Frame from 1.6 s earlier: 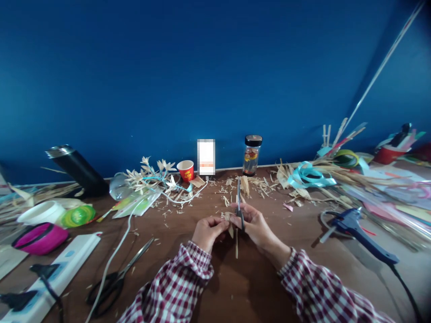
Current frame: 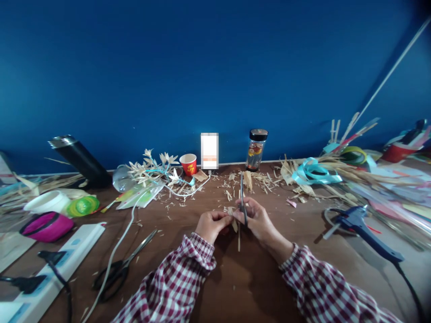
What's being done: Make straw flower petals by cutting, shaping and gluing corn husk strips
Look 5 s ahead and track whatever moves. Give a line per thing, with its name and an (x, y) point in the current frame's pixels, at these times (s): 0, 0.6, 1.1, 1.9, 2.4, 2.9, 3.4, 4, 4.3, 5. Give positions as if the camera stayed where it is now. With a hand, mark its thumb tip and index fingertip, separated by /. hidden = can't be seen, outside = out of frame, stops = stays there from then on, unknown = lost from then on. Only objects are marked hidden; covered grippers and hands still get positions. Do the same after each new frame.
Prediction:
black-handled scissors: (243, 202) (240, 202) (239, 205) (237, 208) (237, 208) (238, 206) (243, 203) stops
corn husk piece: (231, 214) (226, 210) (221, 207) (222, 207) (224, 209) (224, 208) (225, 210) (223, 207) stops
left hand: (235, 216)/(233, 218) (228, 209)/(225, 210) (222, 205)/(220, 205) (221, 209)/(220, 206) (223, 209)/(223, 208) (222, 208)/(221, 207) (225, 208)/(225, 209) (222, 207)/(222, 207) (223, 208)/(223, 207) (220, 207)/(220, 207)

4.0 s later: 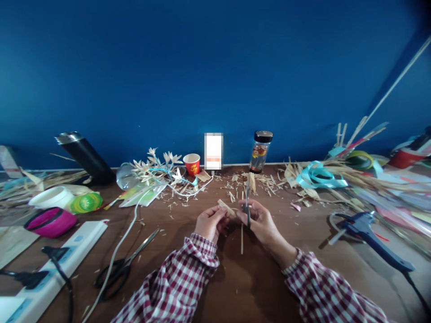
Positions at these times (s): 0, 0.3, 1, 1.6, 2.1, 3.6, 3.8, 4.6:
corn husk piece: (226, 208) (228, 209) (226, 209) (226, 208) (229, 211) (233, 218) (235, 219) (238, 219)
left hand: (225, 208)/(226, 208) (227, 209)/(227, 209) (223, 208)/(223, 208) (224, 208)/(224, 209) (234, 212)/(233, 213) (242, 219)/(238, 230) (243, 221)/(240, 224) (242, 220)/(239, 221)

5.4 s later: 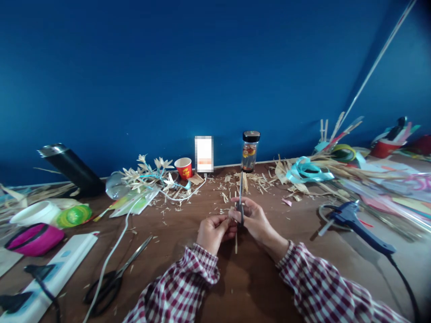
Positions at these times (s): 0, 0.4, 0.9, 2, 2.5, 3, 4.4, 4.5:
black-handled scissors: (240, 204) (242, 203) hidden (225, 219) (225, 220) (237, 208) (241, 206) (241, 206)
corn husk piece: (232, 215) (229, 213) (209, 202) (211, 202) (210, 203) (228, 217) (222, 210) (222, 210)
left hand: (235, 217)/(235, 218) (231, 215)/(230, 218) (213, 204)/(212, 205) (214, 205)/(214, 209) (214, 206)/(214, 209) (230, 218)/(227, 224) (229, 212)/(229, 214) (229, 212)/(228, 214)

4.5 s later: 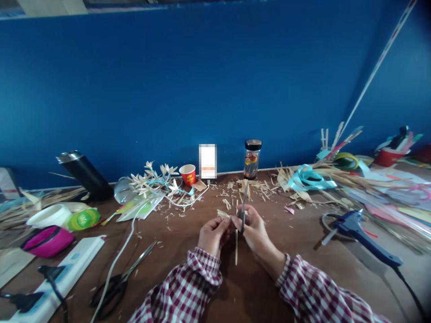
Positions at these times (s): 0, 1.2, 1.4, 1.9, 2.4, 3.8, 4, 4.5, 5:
black-handled scissors: (243, 213) (232, 234) (231, 233) (232, 233) (229, 233) (231, 230) (233, 227) (235, 217) (239, 211)
corn husk piece: (225, 216) (209, 208) (209, 209) (209, 208) (208, 207) (208, 209) (209, 208) (209, 209) (214, 211)
left hand: (231, 219)/(231, 220) (214, 208)/(213, 212) (214, 209)/(214, 214) (214, 208)/(213, 214) (212, 208)/(213, 212) (214, 209)/(214, 215) (213, 209)/(213, 214) (213, 210)/(213, 211) (215, 215)/(217, 214)
right hand: (232, 217)/(238, 209) (226, 238)/(220, 232) (226, 237)/(219, 230) (227, 237)/(219, 232) (224, 240)/(217, 234) (227, 237)/(220, 234) (229, 232)/(224, 225) (235, 225)/(236, 218) (245, 220)/(242, 212)

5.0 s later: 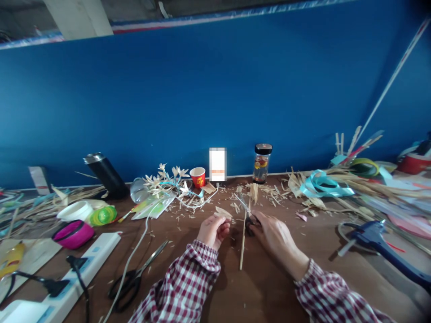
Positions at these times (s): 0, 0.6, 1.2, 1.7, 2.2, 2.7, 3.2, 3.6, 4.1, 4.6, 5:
corn husk piece: (224, 214) (228, 217) (237, 222) (238, 222) (236, 220) (235, 217) (228, 216) (227, 220) (231, 220) (229, 218) (234, 224)
left hand: (225, 217)/(227, 217) (229, 217)/(229, 218) (240, 225)/(239, 224) (236, 222)/(236, 216) (227, 217)/(228, 213) (232, 215)/(232, 212) (225, 213)/(225, 209) (227, 216)/(226, 213) (237, 221)/(234, 217) (233, 220)/(229, 217) (235, 221)/(238, 225)
right hand: (255, 225)/(252, 217) (258, 223)/(255, 224) (244, 223)/(238, 222) (246, 221)/(240, 220) (249, 221)/(244, 220) (244, 225)/(240, 226) (249, 218)/(245, 218) (250, 221)/(245, 220) (248, 225)/(242, 219) (249, 229)/(247, 233) (249, 225)/(243, 225)

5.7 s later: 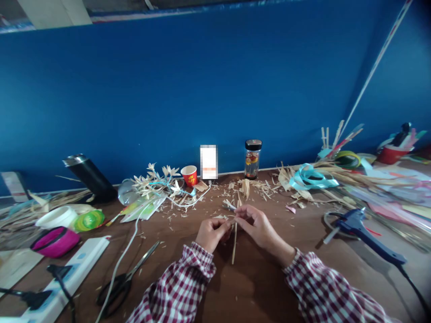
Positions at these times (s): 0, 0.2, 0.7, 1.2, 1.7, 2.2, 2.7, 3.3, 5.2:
corn husk piece: (228, 220) (219, 211) (203, 206) hidden hidden hidden hidden (213, 207) (198, 200)
left hand: (232, 221)/(233, 228) (218, 209)/(222, 215) (206, 207)/(202, 199) (209, 215)/(211, 217) (209, 217)/(215, 215) (210, 228)/(207, 227) (211, 217)/(212, 215) (212, 212)/(212, 210) (200, 206)/(199, 204)
right hand: (237, 218)/(236, 213) (241, 213)/(240, 209) (242, 214)/(240, 211) (240, 219)/(237, 216) (241, 219)/(237, 216) (241, 218)/(237, 214) (232, 231)/(231, 233) (233, 230)/(232, 233) unknown

